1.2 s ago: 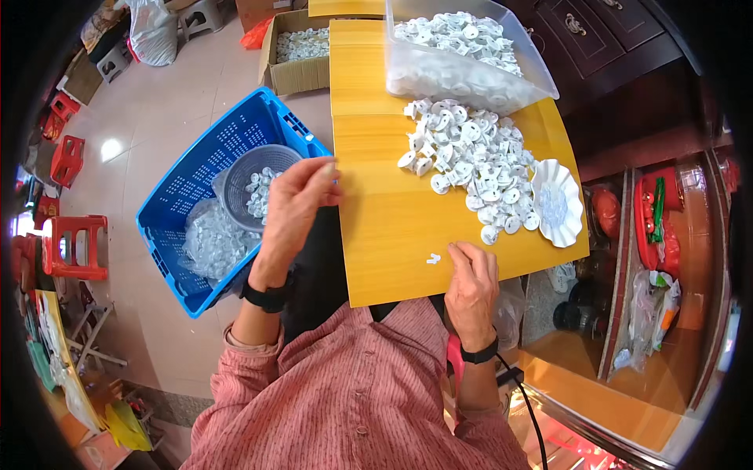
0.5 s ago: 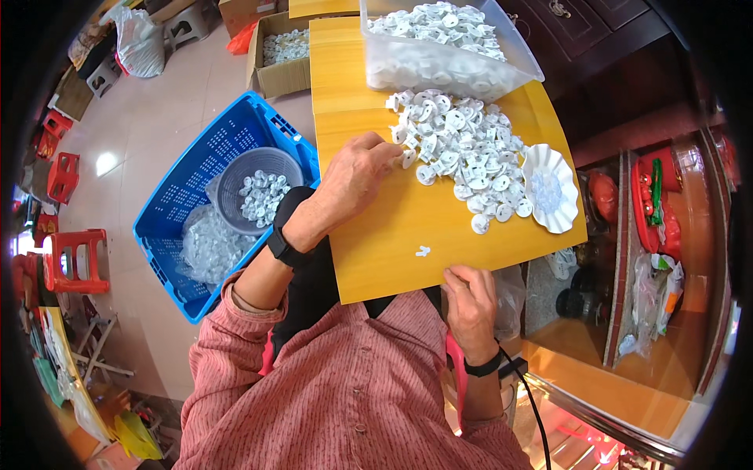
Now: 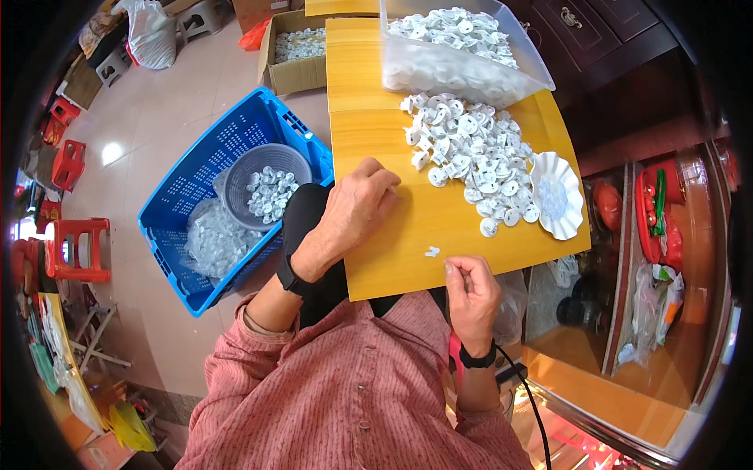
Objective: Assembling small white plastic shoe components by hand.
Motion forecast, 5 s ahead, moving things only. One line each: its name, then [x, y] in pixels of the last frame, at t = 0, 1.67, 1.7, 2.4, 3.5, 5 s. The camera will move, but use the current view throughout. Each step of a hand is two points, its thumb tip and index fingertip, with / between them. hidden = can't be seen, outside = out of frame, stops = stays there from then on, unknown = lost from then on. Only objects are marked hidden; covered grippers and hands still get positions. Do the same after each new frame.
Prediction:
white round plastic piece: hidden [385, 207] [385, 207] [415, 238] stops
left hand: [390, 196]/[393, 184] [373, 211]/[374, 199] [372, 210]/[373, 197] [404, 241]/[411, 226] [403, 244]/[411, 224] [404, 250]/[408, 230]
right hand: [451, 268]/[452, 263] [425, 248]/[430, 245] [425, 248]/[429, 246] [429, 245]/[434, 242] [424, 249]/[430, 245] [422, 253]/[427, 247]

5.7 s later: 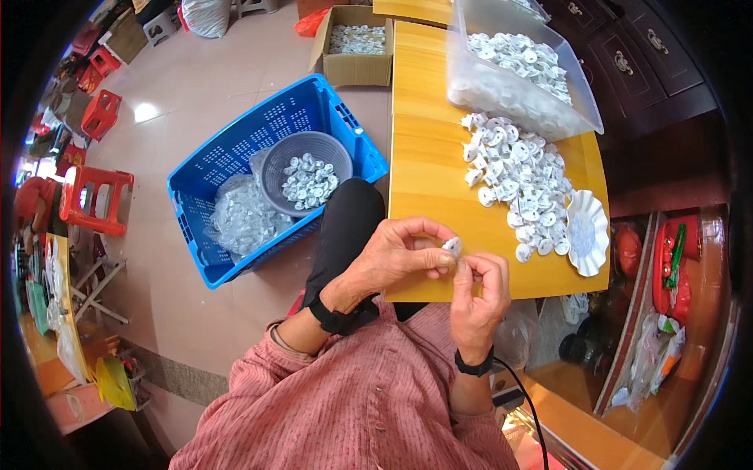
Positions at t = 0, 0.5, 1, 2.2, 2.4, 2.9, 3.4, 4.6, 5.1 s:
white round plastic piece: [452, 247] [315, 160] hidden hidden hidden hidden hidden hidden hidden
white round plastic piece: [524, 251] [524, 251] [516, 251] [447, 237] [448, 237] [451, 235] [451, 235] [458, 247] [459, 249]
left hand: [446, 257]/[452, 242] [313, 159]/[312, 154] [366, 176]/[368, 166] [444, 245]/[450, 223] [443, 244]/[449, 225] [442, 238]/[450, 223] [435, 231]/[447, 224] [438, 240]/[456, 233] [439, 241]/[458, 235]
right hand: [463, 262]/[468, 261] [518, 274]/[523, 273] [514, 261]/[523, 255] [476, 287]/[476, 271] [470, 292]/[470, 275] [473, 306]/[476, 279] [471, 305]/[475, 285] [475, 274]/[479, 266] [467, 271]/[481, 262]

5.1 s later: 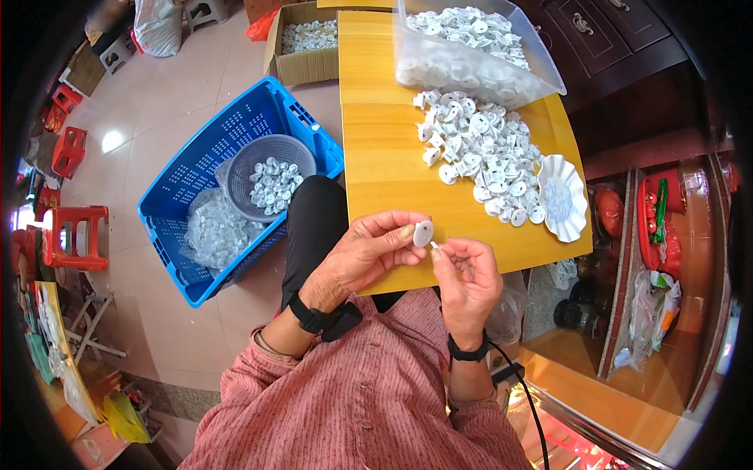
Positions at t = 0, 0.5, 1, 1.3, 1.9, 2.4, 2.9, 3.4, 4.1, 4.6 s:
left hand: [404, 227]/[424, 218] [409, 234]/[425, 221] [417, 246]/[430, 231] [418, 246]/[432, 232] [405, 229]/[421, 214] [409, 232]/[423, 219] [407, 231]/[421, 215] [399, 225]/[413, 211] [268, 168]/[277, 167] [404, 173]/[404, 163]
right hand: [439, 254]/[451, 243] [435, 252]/[448, 240] [436, 252]/[447, 239] [435, 251]/[445, 240] [432, 250]/[440, 242] [430, 248]/[437, 247] [428, 243]/[433, 245] [421, 238]/[424, 240] [465, 245]/[467, 241] [449, 280]/[450, 257]

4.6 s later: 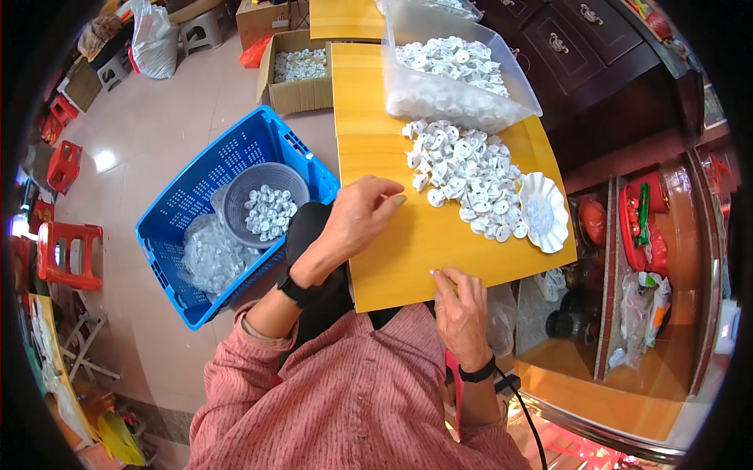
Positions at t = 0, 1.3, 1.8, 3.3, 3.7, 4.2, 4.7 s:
white round plastic piece: [420, 182] [411, 250] [409, 250] [398, 250] [399, 249] [398, 249] [391, 241]
small translucent plastic pin: [432, 271] [427, 265] [421, 259] hidden [404, 256] hidden hidden
left hand: [395, 197]/[394, 188] [405, 257]/[414, 238] [399, 258]/[409, 236] [393, 261]/[402, 240] [391, 258]/[401, 239] [389, 252]/[400, 236] [382, 242]/[391, 229]
right hand: [441, 294]/[440, 273] [431, 271]/[433, 266] [425, 267]/[432, 256] [409, 263]/[417, 247] [409, 261]/[417, 247] [408, 258]/[418, 246] [413, 257]/[423, 244]

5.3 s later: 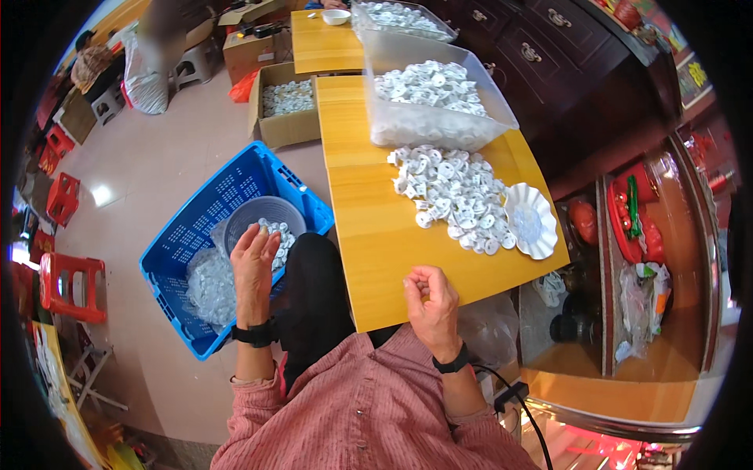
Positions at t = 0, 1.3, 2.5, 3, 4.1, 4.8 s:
pile of white plastic pieces: [453, 192] [452, 192] [451, 195] [444, 193] [439, 190] [433, 191]
left hand: [262, 228]/[262, 224] [413, 256]/[411, 178] [407, 258]/[411, 184] [413, 265]/[417, 181] [419, 251]/[415, 177] [420, 252]/[413, 177]
right hand: [411, 281]/[417, 271] [461, 251]/[474, 220] [507, 257]/[519, 237] [496, 239]/[500, 203] [500, 198]/[507, 183] [467, 214]/[475, 189]

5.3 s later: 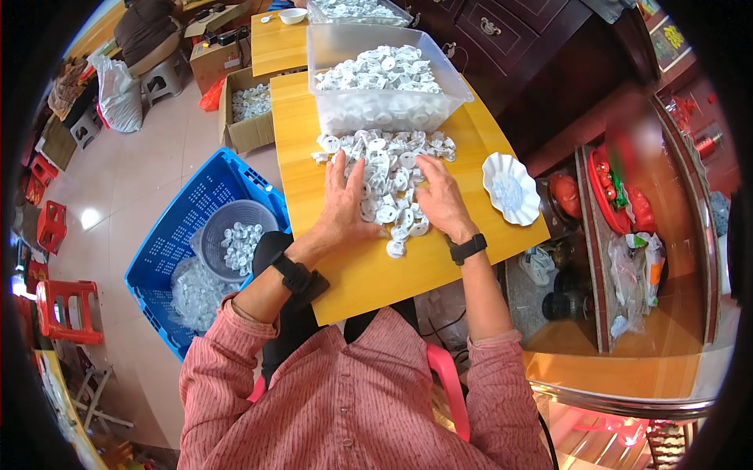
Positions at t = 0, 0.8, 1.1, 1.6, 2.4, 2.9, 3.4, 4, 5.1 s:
white round plastic piece: [395, 248] [395, 248] [395, 248] [395, 248] [395, 248] [395, 248] [395, 248] [395, 248] [361, 252]
white scalloped dish: [511, 188] [511, 188] [511, 188] [510, 187] [486, 209] [484, 218] stops
left hand: [382, 231]/[360, 158] [368, 227]/[339, 163] [358, 240]/[331, 184] [368, 265]/[348, 221] [368, 273]/[354, 244] [367, 274]/[355, 247] [363, 275]/[353, 251] [363, 274]/[355, 251] [377, 268]/[376, 251]
right hand: [424, 188]/[420, 157] [393, 244]/[420, 209] [480, 211]/[477, 213] [513, 211]/[506, 215] [496, 248]/[489, 251] [496, 260]/[484, 266] [453, 239]/[454, 221] [443, 249]/[440, 228] [418, 292]/[419, 286]

